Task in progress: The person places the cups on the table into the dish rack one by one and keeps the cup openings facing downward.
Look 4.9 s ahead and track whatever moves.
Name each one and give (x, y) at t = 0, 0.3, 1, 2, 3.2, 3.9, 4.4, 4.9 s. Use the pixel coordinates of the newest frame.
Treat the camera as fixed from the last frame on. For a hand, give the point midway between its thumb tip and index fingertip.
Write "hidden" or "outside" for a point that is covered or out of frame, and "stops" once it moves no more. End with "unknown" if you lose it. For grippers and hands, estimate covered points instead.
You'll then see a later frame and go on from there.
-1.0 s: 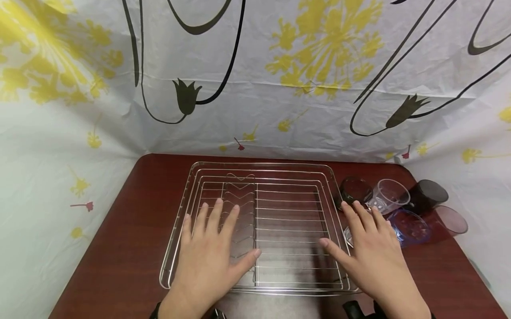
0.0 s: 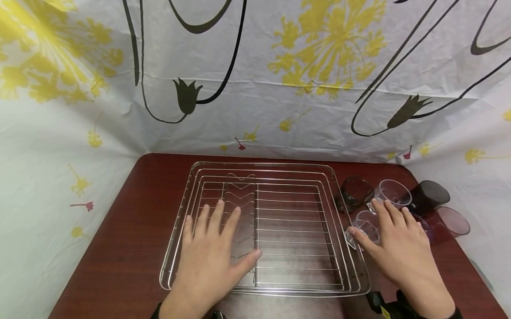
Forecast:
translucent blue cup: (424, 227) (424, 227) (424, 227) (424, 227) (424, 227) (424, 227) (411, 230) (410, 231)
left hand: (251, 230) (252, 231) (251, 232) (252, 232) (249, 240) stops
right hand: (366, 215) (371, 214) (389, 212) (405, 216) (410, 219) (409, 219) stops

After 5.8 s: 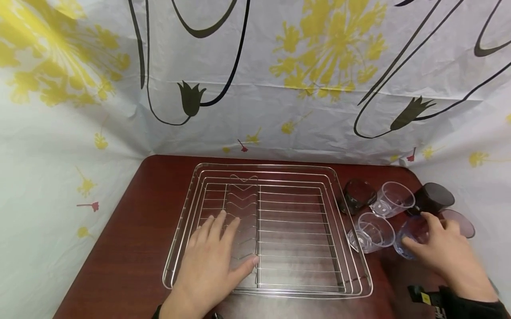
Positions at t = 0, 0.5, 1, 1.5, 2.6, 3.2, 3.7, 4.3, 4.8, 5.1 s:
translucent blue cup: (414, 235) (422, 231) (423, 226) (406, 221) (364, 217) (337, 223) (328, 226) (319, 229) (308, 233) (300, 235)
left hand: (249, 239) (248, 239) (247, 240) (248, 240) (248, 242) (253, 244) (254, 244) (258, 244) (262, 244) (263, 246)
right hand: (419, 225) (430, 221) (429, 215) (409, 212) (365, 208) (335, 216) (325, 219) (317, 224) (305, 230) (298, 233)

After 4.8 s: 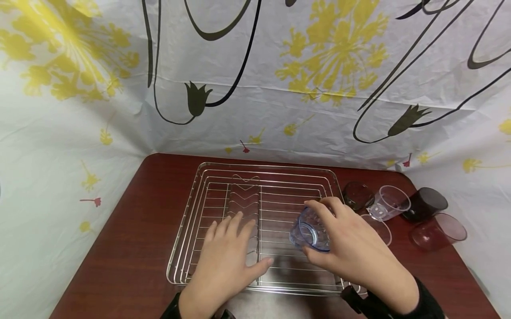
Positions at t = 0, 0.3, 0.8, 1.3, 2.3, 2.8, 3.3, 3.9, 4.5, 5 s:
translucent blue cup: (311, 230) (303, 232) (295, 238) (286, 246) (281, 248) (277, 243) stops
left hand: (266, 241) (267, 243) (269, 244) (268, 246) (269, 247) (266, 245) (265, 241) (271, 239) (277, 240) (285, 242)
right hand: (308, 227) (301, 230) (292, 235) (280, 244) (281, 251) (287, 245) stops

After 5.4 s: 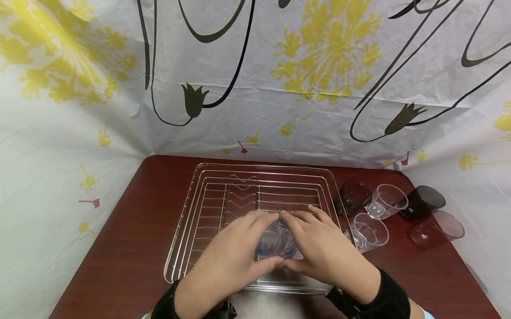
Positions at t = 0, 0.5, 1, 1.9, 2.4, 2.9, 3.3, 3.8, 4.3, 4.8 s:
translucent blue cup: (275, 239) (275, 241) (277, 237) (276, 218) (277, 211) (281, 204) (280, 198) (276, 194) stops
left hand: (284, 240) (287, 238) (288, 233) (285, 216) (287, 204) (293, 196) (292, 191) (288, 188) stops
right hand: (283, 239) (284, 242) (291, 237) (311, 234) (313, 242) (316, 243) stops

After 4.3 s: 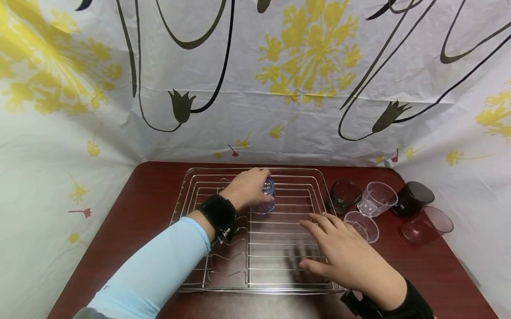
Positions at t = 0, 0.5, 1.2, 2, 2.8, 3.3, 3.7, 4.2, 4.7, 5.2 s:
left hand: (274, 187) (275, 187) (276, 185) (260, 187) (253, 207) (252, 220) (250, 227) (247, 235) (246, 238) (244, 238)
right hand: (303, 243) (303, 245) (302, 246) (300, 237) (299, 232) (296, 230) (300, 227) (309, 225) (323, 219) (338, 211)

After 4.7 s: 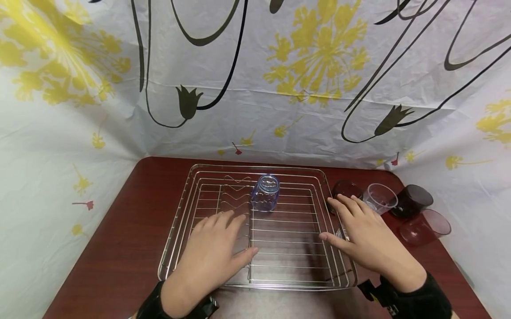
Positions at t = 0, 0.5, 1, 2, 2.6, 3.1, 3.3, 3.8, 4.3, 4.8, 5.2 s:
right hand: (328, 218) (341, 211) (359, 202) (377, 197) (376, 195) (374, 193) stops

